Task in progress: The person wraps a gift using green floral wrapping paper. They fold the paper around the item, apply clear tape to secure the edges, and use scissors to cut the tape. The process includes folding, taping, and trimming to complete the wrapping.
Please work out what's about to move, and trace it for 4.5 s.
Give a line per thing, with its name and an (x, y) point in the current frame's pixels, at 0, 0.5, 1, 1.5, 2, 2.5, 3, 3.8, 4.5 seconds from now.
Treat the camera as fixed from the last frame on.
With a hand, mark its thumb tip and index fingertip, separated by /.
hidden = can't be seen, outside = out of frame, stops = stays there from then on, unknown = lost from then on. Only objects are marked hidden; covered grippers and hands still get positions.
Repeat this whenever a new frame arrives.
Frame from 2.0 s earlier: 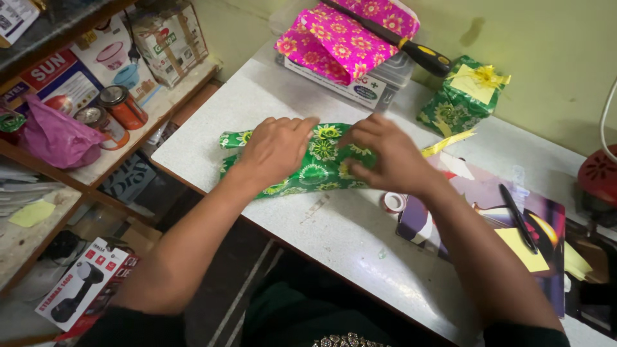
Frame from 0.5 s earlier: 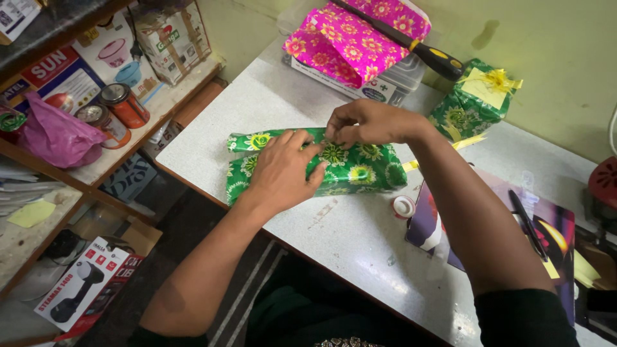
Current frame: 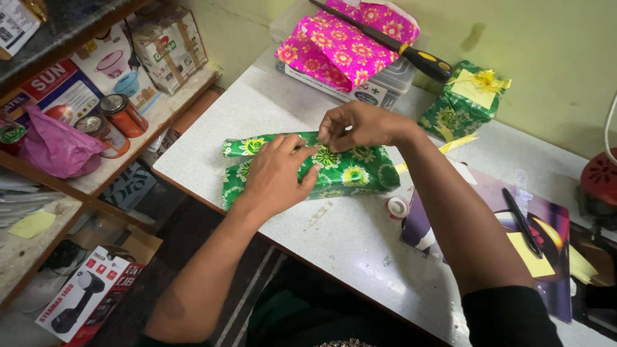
left hand: (317, 169)/(316, 150) (313, 158)/(308, 149) (313, 145)/(293, 138) (308, 140)/(299, 138) (305, 139)/(299, 139) (298, 141)/(293, 137) (306, 140)/(305, 129) (303, 145)/(302, 139) (321, 146)/(304, 146)
right hand: (333, 149)/(325, 141) (330, 154)/(326, 140) (329, 160)/(310, 134) (331, 160)/(310, 132) (328, 162)/(306, 135) (321, 143)/(314, 134) stops

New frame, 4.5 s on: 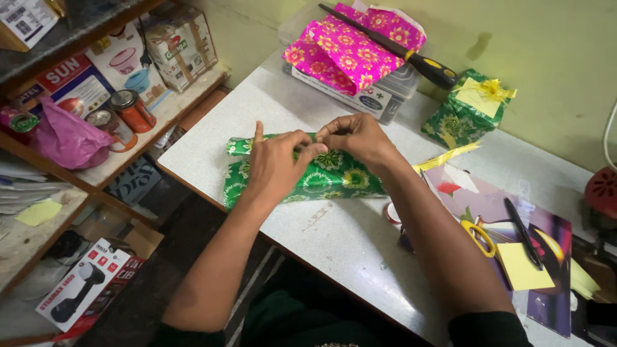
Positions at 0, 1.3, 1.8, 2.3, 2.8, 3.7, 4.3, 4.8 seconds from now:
long green floral wrapped package: (310, 169) (316, 169) (317, 169) (313, 168) (310, 168) (310, 163) (294, 177) (308, 170)
left hand: (325, 148)/(309, 147) (316, 164)/(313, 150) (313, 165)/(314, 155) (311, 167)/(315, 159) (307, 169)/(305, 138) (305, 156)/(311, 132) (277, 145)/(273, 146) (289, 147)/(265, 125)
right hand: (323, 143)/(321, 139) (324, 147)/(326, 142) (325, 147)/(325, 143) (325, 136)/(331, 118) (352, 160)/(332, 149) (359, 169)/(344, 153) (324, 192)/(333, 174) (325, 159)/(331, 130)

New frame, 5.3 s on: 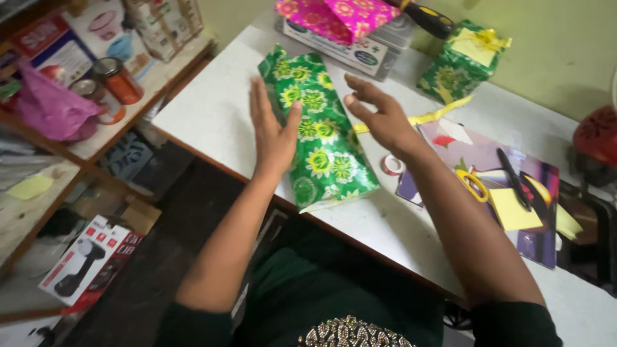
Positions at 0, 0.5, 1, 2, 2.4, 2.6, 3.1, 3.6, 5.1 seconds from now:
small red tape roll: (392, 165) (399, 158) (408, 149) (396, 151) (404, 158) (410, 160) (407, 155) (403, 152) (398, 152)
left hand: (300, 100)/(257, 71) (389, 177)/(411, 158) (410, 174)/(406, 143) (382, 158)/(391, 149) (390, 160)/(402, 160) (411, 175)/(410, 165) (411, 177)/(404, 158) (398, 164)/(399, 166) (387, 161)/(399, 166)
right hand: (346, 105)/(346, 83) (394, 181)/(395, 161) (420, 134)/(407, 143) (404, 151)/(410, 137) (414, 156)/(418, 146) (415, 155)/(410, 143) (400, 154)/(391, 136) (405, 155)/(401, 134) (401, 150)/(403, 130)

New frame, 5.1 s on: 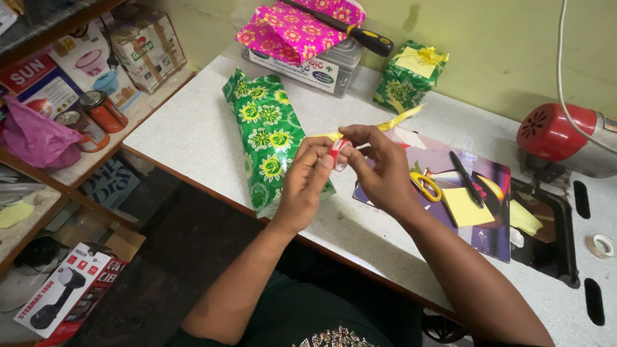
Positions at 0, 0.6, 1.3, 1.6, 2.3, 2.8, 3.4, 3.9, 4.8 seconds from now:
small red tape roll: (338, 152) (340, 158) (351, 151) (349, 160) (351, 155) (349, 154) (351, 154) (352, 153) (346, 157)
left hand: (327, 160)/(342, 165) (330, 158)/(336, 173) (347, 172)/(347, 158) (348, 171)/(353, 164) (345, 170)/(348, 162) (344, 173)/(347, 159) (343, 162)/(337, 173) stops
right hand: (344, 152)/(345, 134) (345, 157)/(344, 145) (349, 149)/(346, 136) (360, 154)/(339, 142) (348, 155)/(340, 138) (347, 156)/(335, 141) (345, 159)/(335, 142) (351, 153)/(348, 137) (343, 162)/(340, 142)

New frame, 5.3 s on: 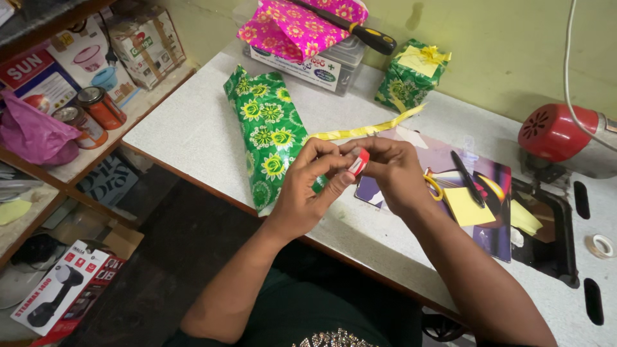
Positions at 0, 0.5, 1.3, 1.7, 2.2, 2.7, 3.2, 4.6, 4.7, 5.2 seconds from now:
left hand: (354, 177)/(355, 163) (347, 172)/(348, 171) (336, 152)/(354, 141) (340, 155)/(360, 142) (335, 150)/(354, 139) (336, 154)/(360, 135) (335, 149)/(355, 134) (338, 160)/(360, 143) (341, 159)/(361, 146) (346, 150)/(346, 131)
right hand: (352, 164)/(345, 149) (346, 168)/(338, 154) (347, 180)/(346, 172) (358, 156)/(350, 176) (357, 163)/(343, 174) (358, 162)/(343, 171) (360, 160)/(343, 171) (366, 166)/(358, 180) (366, 168)/(359, 182) (370, 166)/(354, 175)

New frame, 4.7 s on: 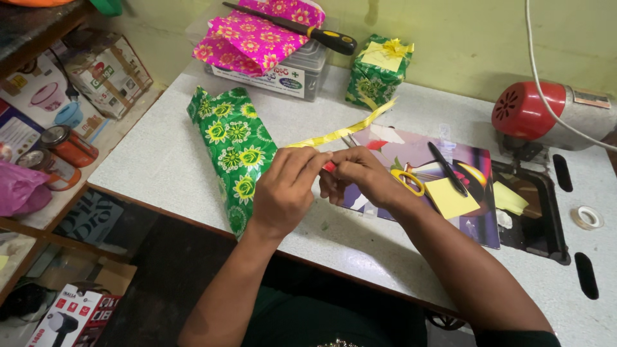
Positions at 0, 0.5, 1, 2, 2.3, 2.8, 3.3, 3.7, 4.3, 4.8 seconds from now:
left hand: (310, 167)/(326, 151) (312, 157)/(309, 138) (308, 164)/(317, 146) (315, 166)/(314, 143) (311, 164)/(317, 148) (309, 173)/(323, 150) (303, 167)/(317, 157) (307, 166)/(309, 157) (315, 164)/(313, 156) (310, 158)/(313, 149)
right hand: (338, 170)/(334, 186) (341, 169)/(326, 180) (338, 170)/(325, 182) (345, 172)/(332, 183) (349, 174)/(333, 184) (346, 174)/(333, 188) (332, 174)/(327, 192) (335, 174)/(323, 187) (351, 143)/(332, 174) (349, 144)/(330, 172)

